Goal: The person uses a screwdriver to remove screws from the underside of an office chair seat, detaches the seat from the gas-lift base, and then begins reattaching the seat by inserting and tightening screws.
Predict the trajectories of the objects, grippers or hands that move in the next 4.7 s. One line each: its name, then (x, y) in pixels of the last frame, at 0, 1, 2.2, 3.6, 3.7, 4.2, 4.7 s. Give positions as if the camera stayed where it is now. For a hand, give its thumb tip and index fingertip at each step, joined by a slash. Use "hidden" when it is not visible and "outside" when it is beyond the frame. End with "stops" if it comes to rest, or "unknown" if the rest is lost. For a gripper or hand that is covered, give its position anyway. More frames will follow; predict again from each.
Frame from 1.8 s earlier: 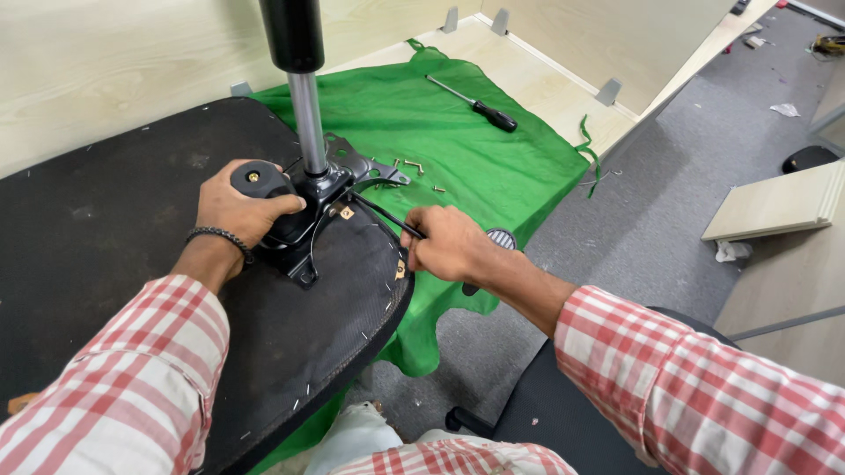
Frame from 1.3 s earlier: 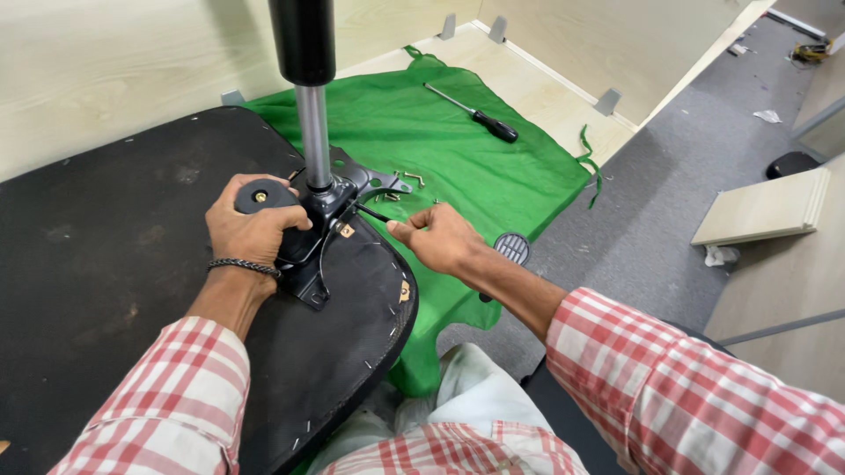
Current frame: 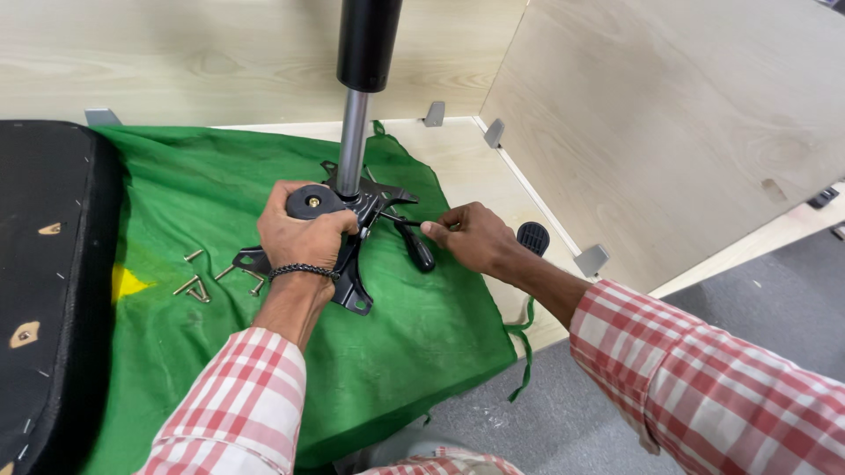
chair base with gas lift and black mounting plate: (347, 207) (349, 213) (374, 207) stops
metal screw: hidden hidden (276, 277) outside outside outside outside
left hand: (353, 219)/(322, 194) (393, 232)/(347, 212) (173, 304)/(186, 296) (70, 355)/(74, 298) (58, 344)/(70, 322) outside outside
right hand: (423, 229)/(438, 240) (429, 204)/(440, 203) (307, 293)/(292, 263) (67, 303)/(84, 291) (26, 312)/(47, 298) outside outside

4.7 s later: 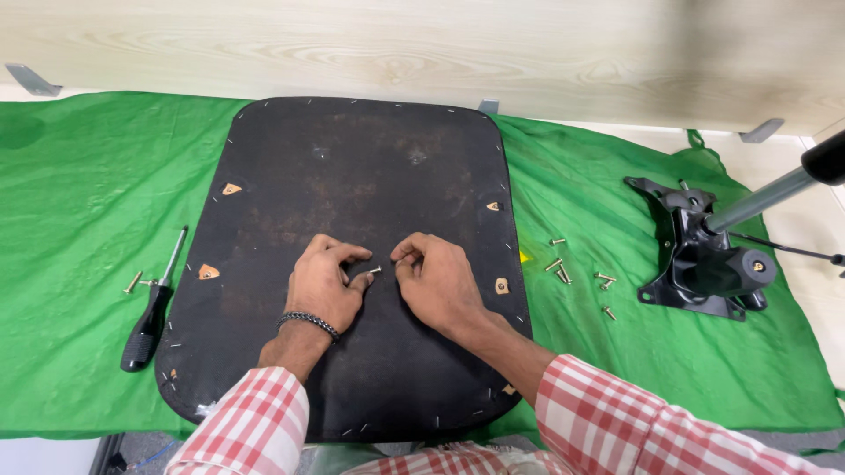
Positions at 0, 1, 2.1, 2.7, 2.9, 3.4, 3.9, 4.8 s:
black-handled screwdriver: (149, 317) (189, 291) (346, 284) (467, 316) (501, 299) (536, 267) (560, 242) (598, 198)
metal screw: (374, 270) (391, 265) (361, 265) (390, 271) (412, 257) (473, 209) (490, 204) (501, 203)
left hand: (369, 280)/(367, 260) (226, 295)/(206, 285) (369, 283)/(369, 256) (395, 269)/(393, 263) (417, 256)/(414, 250) (476, 212)/(478, 200) (487, 207)/(488, 198) (497, 211)/(501, 202)
right hand: (404, 265)/(397, 258) (229, 288)/(233, 276) (364, 302)/(393, 281) (458, 333)/(485, 304) (477, 306)/(502, 290) (509, 271)/(540, 259) (524, 252)/(550, 239) (549, 216)/(575, 204)

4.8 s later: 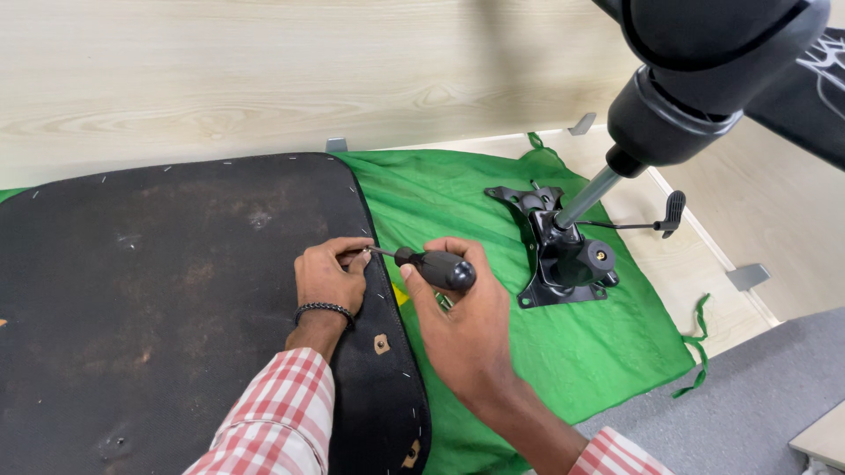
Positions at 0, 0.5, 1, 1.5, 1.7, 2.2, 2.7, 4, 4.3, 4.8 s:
black-handled screwdriver: (433, 267) (428, 253) (427, 237) (420, 236) (421, 228) (407, 210) (390, 223) (386, 190) (390, 182) (379, 199)
right hand: (406, 269)/(429, 249) (402, 257)/(423, 238) (399, 242)/(421, 227) (391, 240)/(418, 225) (384, 230)/(417, 222) (364, 209)/(409, 221) (369, 235)/(373, 202) (365, 204)/(384, 175) (357, 186)/(401, 180) (354, 215)/(360, 178)

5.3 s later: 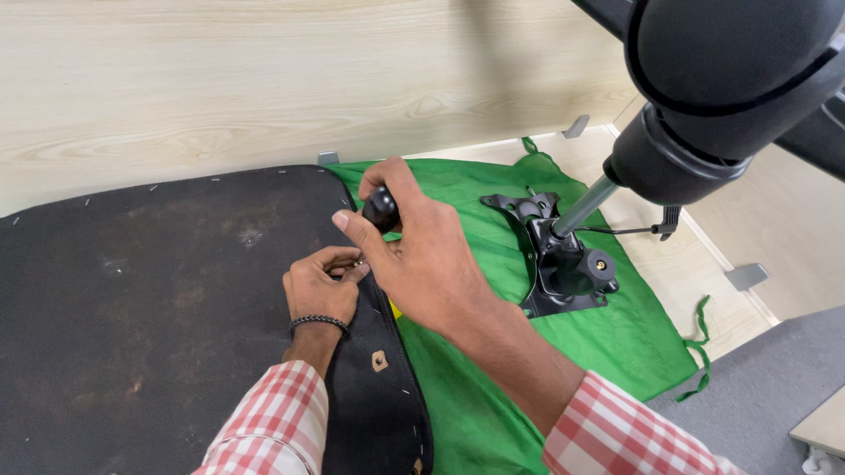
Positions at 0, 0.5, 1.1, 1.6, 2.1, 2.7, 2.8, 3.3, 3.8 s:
black-handled screwdriver: (380, 211) (378, 193) (405, 201) (403, 204) (407, 207) (394, 201) (398, 200) (395, 207) (385, 207)
right hand: (342, 222)/(368, 191) (351, 210)/(375, 176) (378, 211)/(404, 189) (389, 225)/(401, 192) (388, 219)/(405, 193) (397, 222)/(400, 178) (386, 220)/(403, 177) (371, 222)/(388, 185) (360, 225)/(381, 191)

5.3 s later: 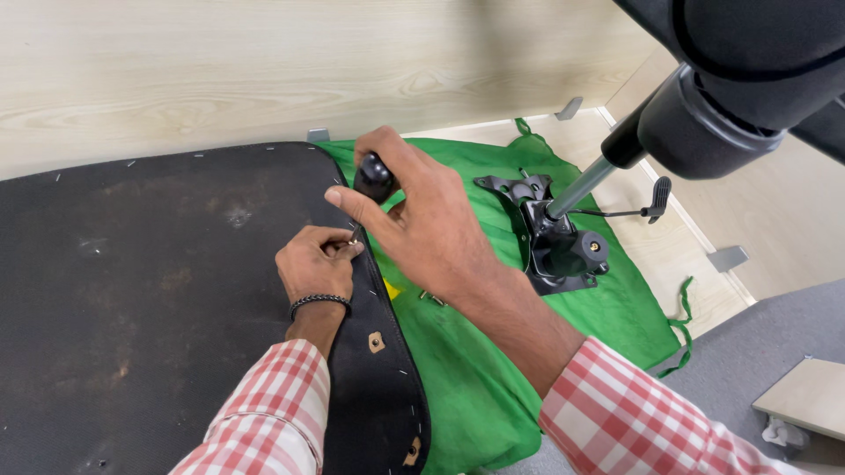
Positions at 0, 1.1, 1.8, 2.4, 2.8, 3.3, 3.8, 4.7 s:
black-handled screwdriver: (374, 181) (373, 193) (372, 166) (374, 165) (360, 168) (377, 169) (376, 157) (380, 185)
left hand: (358, 247)/(350, 234) (351, 240)/(355, 234) (356, 232)/(357, 230) (364, 230)/(360, 228) (361, 234)/(357, 232) (360, 232)/(368, 228) stops
right hand: (338, 197)/(365, 159) (362, 216)/(353, 149) (357, 187)/(352, 115) (340, 179)/(351, 129) (338, 192)/(349, 140) (370, 193)/(349, 134) (372, 170)/(360, 88) (355, 200)/(357, 158)

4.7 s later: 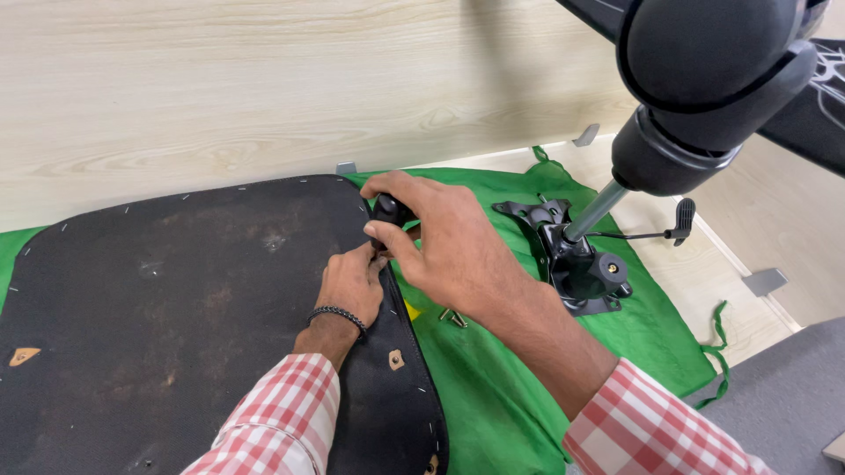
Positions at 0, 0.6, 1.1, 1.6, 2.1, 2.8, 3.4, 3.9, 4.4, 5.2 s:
black-handled screwdriver: (388, 214) (383, 197) (392, 187) (397, 186) (398, 193) (396, 205) (390, 206) (391, 214) (381, 210) (387, 207)
right hand: (366, 228)/(368, 191) (380, 214)/(356, 164) (380, 203)/(363, 142) (377, 196)/(400, 158) (378, 206)/(403, 168) (379, 218)/(376, 190) (365, 221)/(379, 189) (379, 232)/(374, 192) (376, 230)/(367, 186) (369, 219)/(394, 186)

